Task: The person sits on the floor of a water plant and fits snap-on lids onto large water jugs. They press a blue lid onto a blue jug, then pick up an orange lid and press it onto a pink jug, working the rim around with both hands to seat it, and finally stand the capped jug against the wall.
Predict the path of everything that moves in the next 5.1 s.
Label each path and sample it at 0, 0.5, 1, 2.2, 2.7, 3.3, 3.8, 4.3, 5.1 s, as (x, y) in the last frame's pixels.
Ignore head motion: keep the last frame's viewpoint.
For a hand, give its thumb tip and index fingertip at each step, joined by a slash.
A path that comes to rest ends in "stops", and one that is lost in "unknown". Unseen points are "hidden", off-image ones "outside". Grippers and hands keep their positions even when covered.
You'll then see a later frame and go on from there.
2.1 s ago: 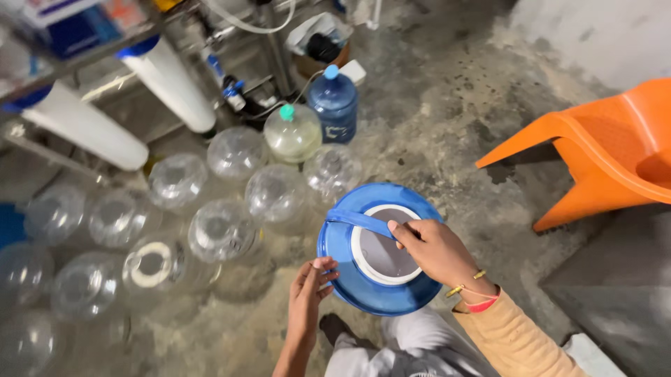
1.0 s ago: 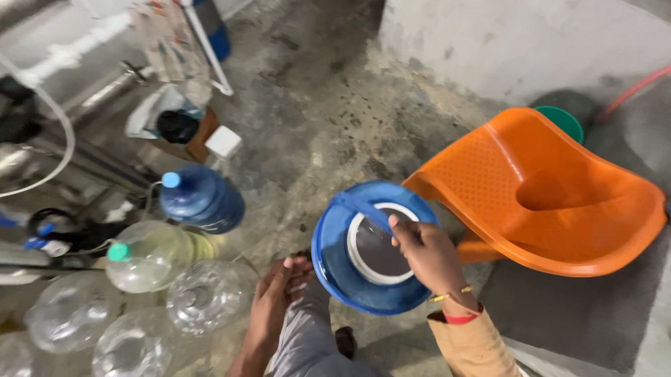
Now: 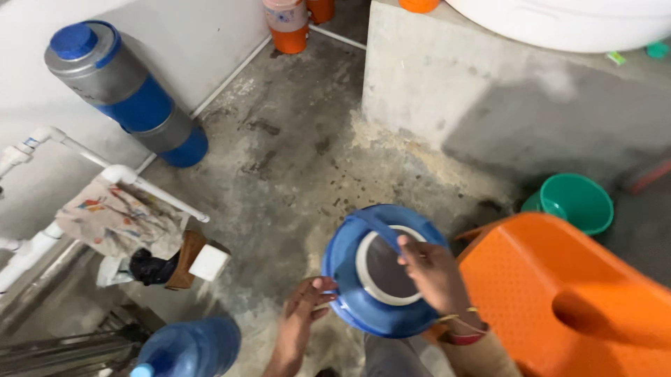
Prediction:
blue water jug with handle: (386, 270) (378, 179) (360, 134) (309, 37) (271, 28) (237, 39) (226, 84) (227, 116) (252, 100)
left hand: (314, 282)/(330, 281) (319, 194)/(332, 200) (319, 124)/(331, 131) (278, 63)/(288, 72) (243, 52)/(255, 58) (230, 71)/(241, 77) (257, 111)/(270, 118) (254, 107)/(262, 110) (267, 116)/(275, 119)
right hand: (403, 240)/(404, 267) (375, 159)/(381, 184) (367, 112)/(376, 134) (303, 24)/(317, 41) (273, 5)/(286, 17) (240, 22)/(256, 33) (225, 83)/(235, 88) (234, 115)/(240, 115) (259, 87)/(276, 91)

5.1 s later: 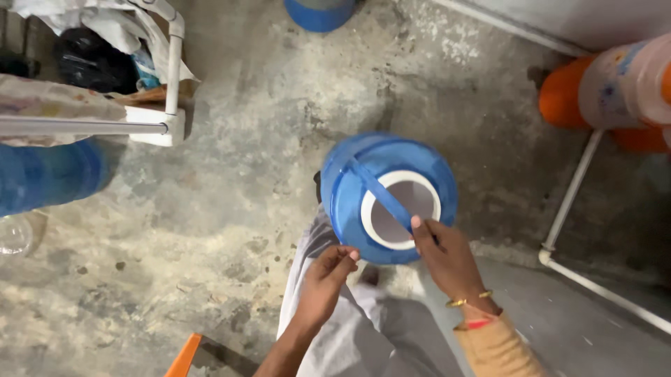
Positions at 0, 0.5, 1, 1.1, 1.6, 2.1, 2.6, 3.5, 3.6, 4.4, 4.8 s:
blue water jug with handle: (390, 199) (394, 316) (335, 370) (318, 365) (278, 334) (277, 334) (282, 305) (276, 316) (276, 312) (288, 313) (288, 313)
left hand: (355, 252)/(360, 253) outside outside outside outside outside/(246, 375) (220, 316)/(211, 284) (242, 288)/(241, 267) (244, 284)/(244, 264) (262, 310)/(248, 282) outside/(362, 368)
right hand: (414, 221)/(417, 247) (405, 328)/(403, 334) outside outside (272, 365)/(281, 357) (294, 345)/(296, 342) (313, 329)/(343, 306) (323, 313)/(329, 298) (324, 312)/(330, 297) (323, 315)/(342, 301) outside

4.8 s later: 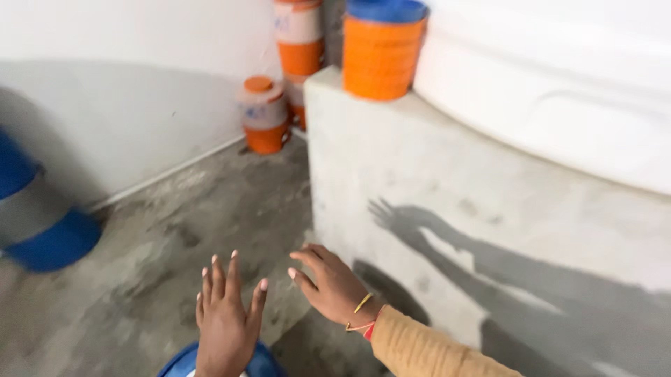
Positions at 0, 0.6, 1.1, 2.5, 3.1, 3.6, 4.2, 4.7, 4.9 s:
blue water jug with handle: (220, 364) (220, 364) (220, 364) (220, 364) (220, 364) (220, 364) (220, 364) outside outside
round blue lid: (386, 10) (386, 10) (384, 1) outside outside outside (348, 333) outside outside
left hand: (264, 287)/(232, 256) (330, 151)/(297, 124) (314, 156)/(285, 125) outside outside outside outside outside outside
right hand: (297, 275)/(300, 256) (405, 35)/(410, 2) outside outside outside outside/(257, 376) (308, 327)/(337, 289) outside outside

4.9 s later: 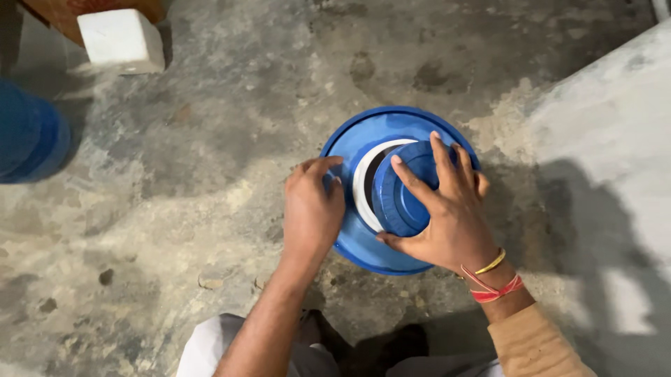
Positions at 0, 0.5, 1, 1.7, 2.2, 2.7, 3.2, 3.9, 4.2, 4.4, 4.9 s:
round blue lid: (419, 190) (406, 185) (406, 183) (404, 182) (404, 183) (402, 186) (398, 184) (405, 187) stops
left hand: (335, 181)/(336, 157) (343, 217)/(337, 157) (345, 216)/(337, 156) (343, 215)/(339, 155) (343, 214)/(340, 155) (336, 214)/(331, 155) (329, 214)/(329, 155) (350, 185)/(341, 143) (373, 185)/(354, 168) (375, 202)/(355, 184) (393, 245)/(351, 157)
right hand: (381, 240)/(391, 161) (370, 236)/(370, 160) (379, 236)/(376, 159) (380, 232)/(373, 162) (374, 213)/(439, 140) (395, 241)/(410, 152) (370, 239)/(398, 155) (425, 190)/(450, 129) (450, 155)/(449, 130) (456, 139)/(451, 117) (437, 191)/(447, 159)

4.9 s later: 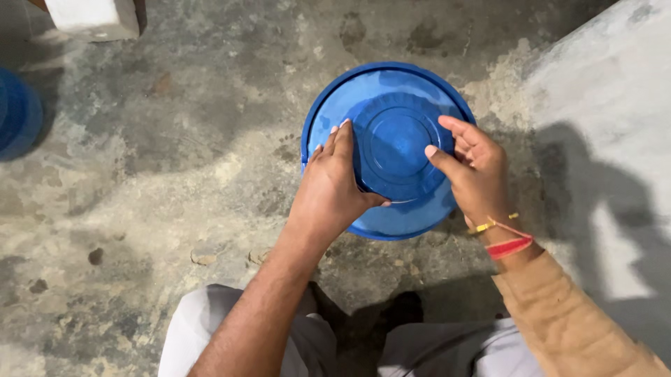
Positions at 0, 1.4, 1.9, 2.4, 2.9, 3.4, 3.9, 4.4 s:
blue water jug with handle: (388, 152) (388, 152) (388, 152) (387, 156) (386, 160) (385, 165) (379, 170) (491, 152)
round blue lid: (399, 147) (391, 152) (394, 151) (392, 149) (390, 154) (388, 172) (377, 174) (479, 158)
left hand: (387, 209)/(342, 118) (330, 126)/(318, 108) (331, 132)/(323, 108) (334, 188)/(293, 111) (330, 185)/(286, 129) (320, 173)/(297, 138) (307, 184)/(306, 167) (224, 178)/(226, 71)
right hand: (431, 153)/(442, 120) (422, 148)/(443, 125) (354, 200)/(386, 121) (360, 196)/(367, 127) (370, 168)/(399, 117) (416, 145)/(461, 118) (419, 195)/(434, 189) outside

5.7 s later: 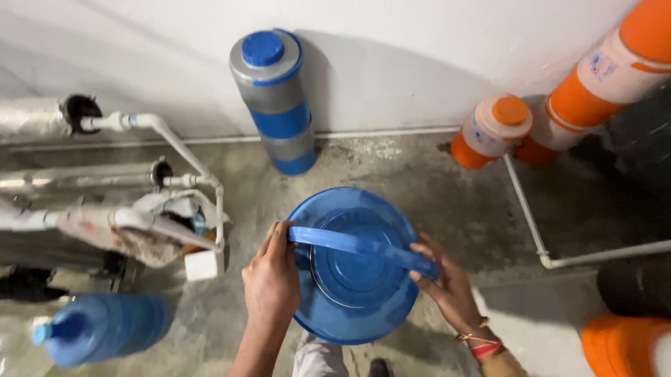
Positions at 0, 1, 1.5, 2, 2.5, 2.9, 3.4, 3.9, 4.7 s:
blue water jug with handle: (351, 266) outside outside (335, 89) (343, 144) (339, 143) (335, 132) (336, 127) (339, 127)
round blue lid: (354, 258) outside outside (343, 86) (346, 141) (342, 143) (341, 129) stops
left hand: (291, 242)/(291, 221) outside outside (312, 75)/(312, 68) (318, 173)/(310, 164) (316, 175)/(312, 167) (316, 177)/(314, 170) (319, 184)/(317, 175) (327, 166)/(322, 159)
right hand: (413, 274)/(414, 247) outside outside (337, 67)/(352, 74) (345, 145)/(355, 145) (341, 143)/(347, 141) (338, 124)/(342, 125) (341, 125)/(342, 114) (341, 114)/(347, 109)

